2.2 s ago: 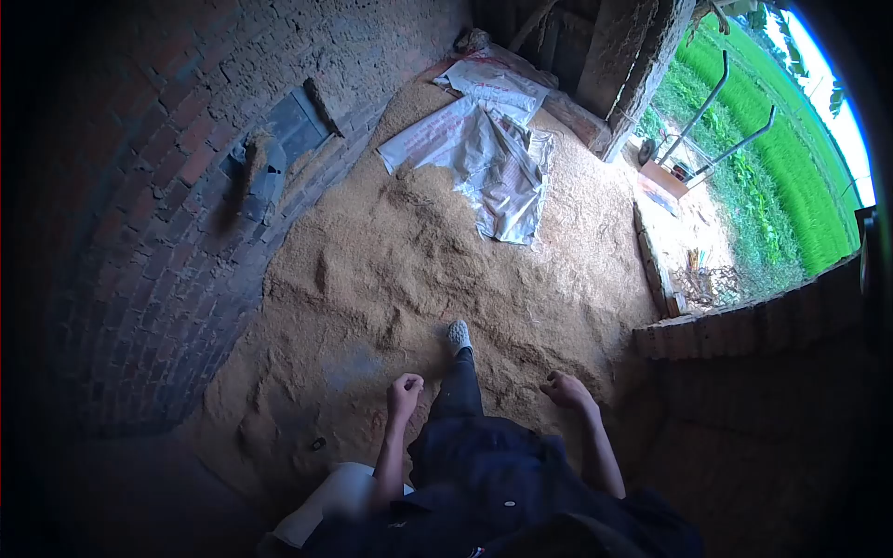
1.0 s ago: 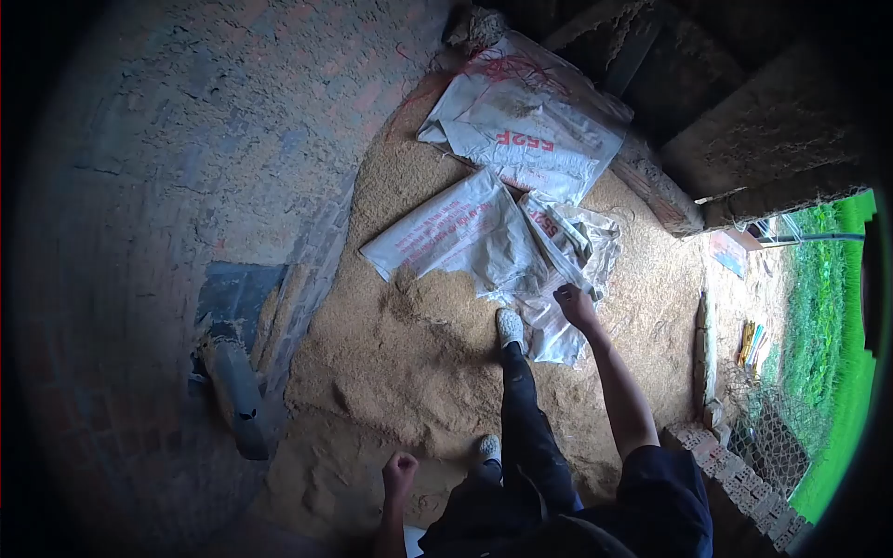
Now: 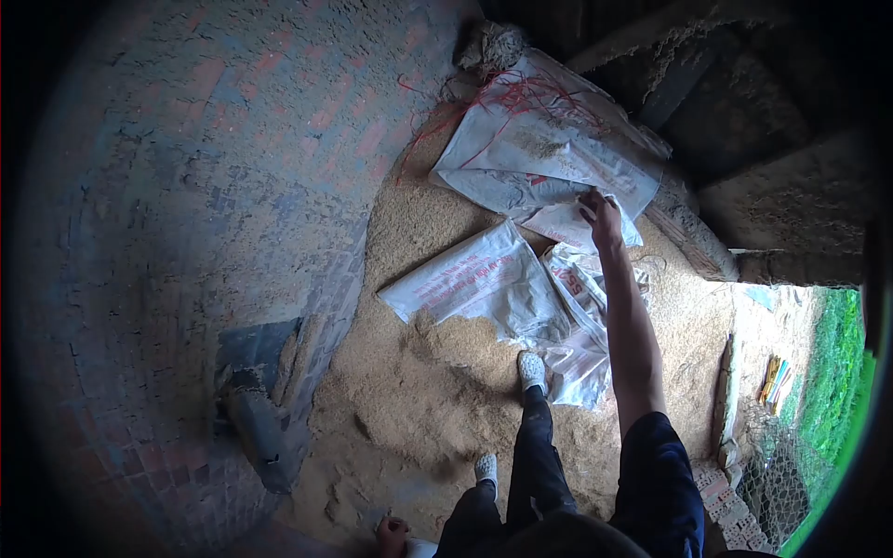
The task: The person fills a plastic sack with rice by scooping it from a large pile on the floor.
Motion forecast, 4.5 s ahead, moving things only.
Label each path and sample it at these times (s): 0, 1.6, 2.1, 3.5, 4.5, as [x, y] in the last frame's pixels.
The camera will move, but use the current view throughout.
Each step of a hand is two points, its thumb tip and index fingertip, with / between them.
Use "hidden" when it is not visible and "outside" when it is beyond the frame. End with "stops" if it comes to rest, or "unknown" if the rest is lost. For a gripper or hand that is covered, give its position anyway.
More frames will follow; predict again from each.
empty white woven plastic sack: [547, 156] outside outside outside outside
left hand: [405, 524]/[400, 523] [409, 492]/[408, 491] [441, 556]/[440, 551] outside outside
right hand: [593, 188]/[589, 192] outside outside outside outside

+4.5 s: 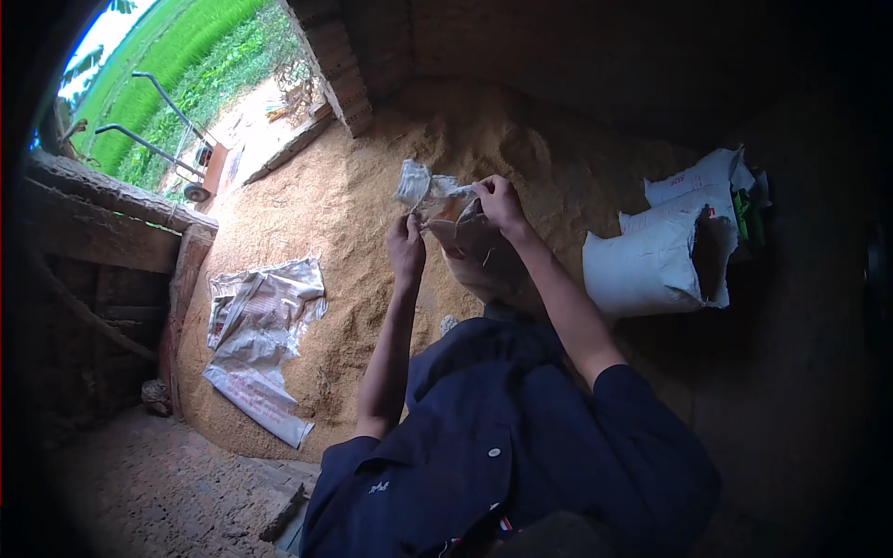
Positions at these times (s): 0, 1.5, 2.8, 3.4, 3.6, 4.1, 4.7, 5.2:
empty white woven plastic sack: [463, 234] [446, 238] [485, 221] [496, 184] [507, 158] [553, 126] [634, 128] [643, 130]
green plastic scoop: [744, 218] [744, 218] [744, 218] [749, 215] [749, 186] [693, 136] [707, 160] [701, 156]
left hand: [413, 217]/[418, 219] [350, 221]/[323, 222] [440, 198]/[424, 174] [487, 168]/[470, 154] [500, 149]/[487, 137] [536, 118]/[531, 102] [637, 118]/[627, 106] [648, 118]/[637, 107]
right hand: [475, 183]/[479, 188] [564, 187]/[568, 191] [751, 233]/[737, 233] [746, 227]/[742, 218] [741, 193]/[737, 191] [686, 146]/[688, 148] [693, 160]/[702, 166] [687, 155]/[697, 159]

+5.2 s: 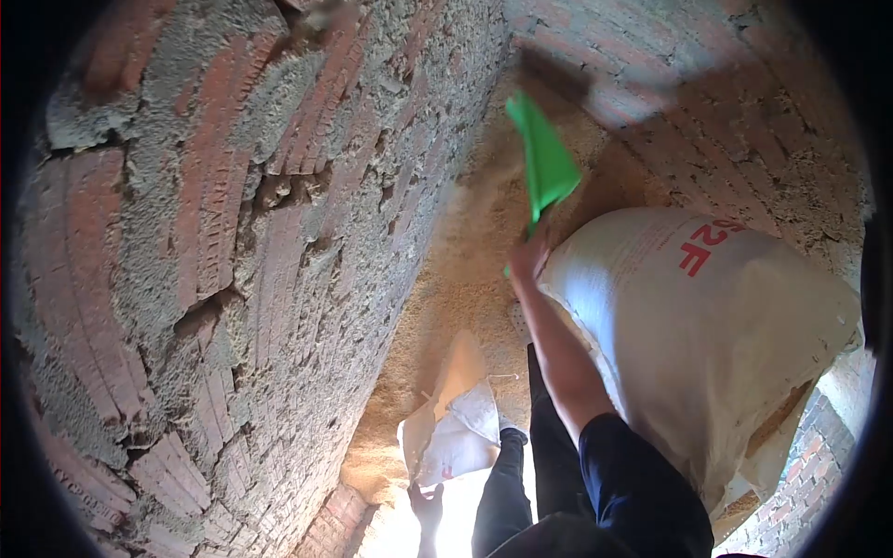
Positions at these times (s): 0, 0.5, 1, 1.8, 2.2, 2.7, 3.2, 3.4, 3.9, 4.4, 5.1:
empty white woven plastic sack: [452, 421] [454, 416] [451, 406] [437, 393] [440, 393] [438, 406] [437, 396] [435, 395] [430, 404] [429, 407] [434, 400]
green plastic scoop: [546, 162] [501, 219] [537, 197] [583, 181] [547, 217] [468, 297] [590, 166] [574, 184] [518, 236] [488, 267] [491, 228]
left hand: [444, 485]/[416, 479] [446, 483]/[419, 474] [436, 470]/[411, 468] [415, 457]/[393, 453] [413, 461]/[395, 453] [408, 469]/[389, 466] [414, 463]/[396, 463] [416, 458]/[399, 459] [407, 468]/[390, 464] [394, 476]/[386, 470] [402, 470]/[396, 463]
right hand: [529, 230]/[556, 203] [507, 277]/[520, 248] [524, 249]/[547, 225] [559, 219]/[588, 206] [522, 262]/[549, 237] [483, 342]/[489, 312] [571, 202]/[599, 180] [550, 209]/[580, 188] [498, 267]/[527, 243] [509, 315]/[518, 280] [492, 289]/[499, 259]

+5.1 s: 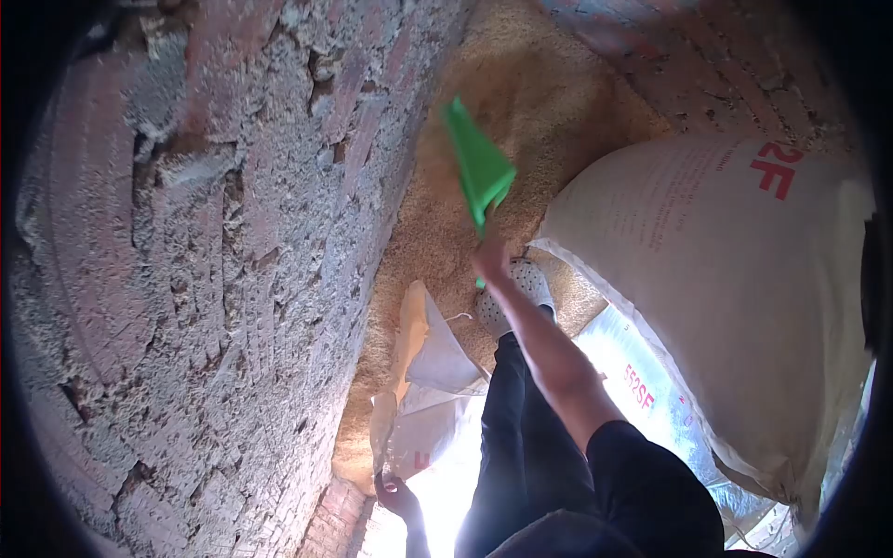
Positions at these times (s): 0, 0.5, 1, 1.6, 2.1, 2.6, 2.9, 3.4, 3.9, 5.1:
empty white woven plastic sack: [423, 388] [427, 391] [425, 380] [431, 412] [436, 396] [435, 386] [435, 383] [430, 382] [435, 386] [429, 368]
green plastic scoop: [480, 163] [514, 174] [534, 135] [426, 313] [516, 151] [534, 130] [474, 222] [546, 109] [462, 219] [502, 141]
left hand: [392, 479]/[383, 471] [396, 483]/[386, 474] [400, 468]/[399, 468] [408, 474]/[406, 474] [415, 483]/[411, 484] [412, 474]/[408, 473] [410, 475]/[400, 467] [404, 474]/[392, 464] [414, 471]/[405, 465] [411, 457]/[395, 440]
right hand: [485, 243]/[493, 203] [532, 251]/[539, 209] [523, 193]/[543, 159] [456, 358]/[447, 320] [530, 234]/[541, 186] [521, 188]/[528, 174] [500, 280]/[501, 252] [517, 155]/[520, 152] [499, 279]/[494, 254] [510, 206]/[520, 169]

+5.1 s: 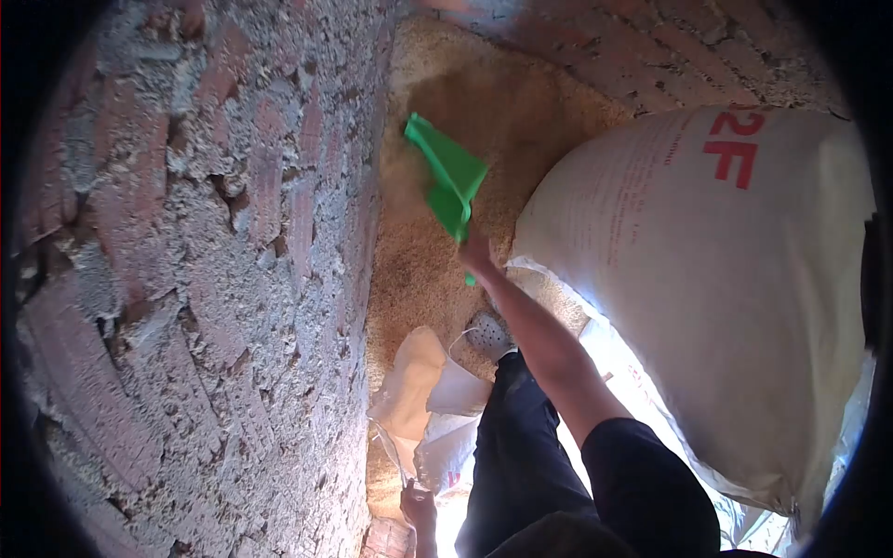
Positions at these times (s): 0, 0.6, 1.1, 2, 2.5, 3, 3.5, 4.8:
green plastic scoop: [449, 174] [443, 73] [448, 68] [451, 105] [445, 120] [472, 126] [462, 59] [547, 117]
left hand: [429, 493]/[411, 480] [428, 494]/[411, 483] [432, 493]/[415, 482] [435, 491]/[417, 480] [440, 490]/[421, 478] [439, 487]/[419, 474] [439, 489]/[419, 477] [445, 484]/[428, 472]
right hand: [472, 237]/[473, 199] [475, 154]/[478, 106] [461, 156]/[468, 113] [471, 190]/[481, 147] [475, 198]/[476, 150] [475, 198]/[481, 160] [480, 137]/[491, 93] [501, 153]/[516, 148]

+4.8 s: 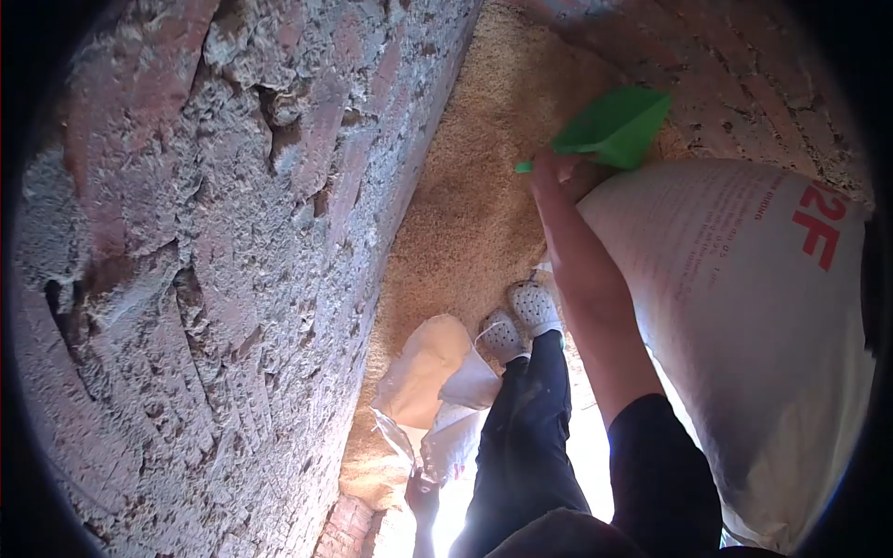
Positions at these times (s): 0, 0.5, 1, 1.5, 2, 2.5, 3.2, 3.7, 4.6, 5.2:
empty white woven plastic sack: [434, 395] [440, 413] [460, 479] [476, 503] [470, 493] [452, 460] [418, 410] [413, 416] [412, 416] [407, 410]
green plastic scoop: [614, 128] [484, 189] [438, 317] [404, 460] [457, 359] [593, 126] [551, 95] [539, 157] [515, 142] [527, 102]
left hand: [437, 485]/[420, 469] [439, 509]/[423, 496] [467, 538]/[454, 530] outside [483, 556]/[478, 551] [454, 531]/[448, 526] [406, 499]/[403, 489] [406, 506]/[400, 494] [404, 501]/[398, 488] [402, 497]/[395, 483]
right hand: [560, 153]/[575, 151] [505, 264]/[502, 243] [474, 371]/[468, 335] [435, 464]/[416, 455] [509, 398]/[498, 378] [556, 173]/[573, 173] [516, 151]/[546, 134] [522, 221]/[544, 204] [525, 211]/[538, 183] [525, 165]/[538, 146]

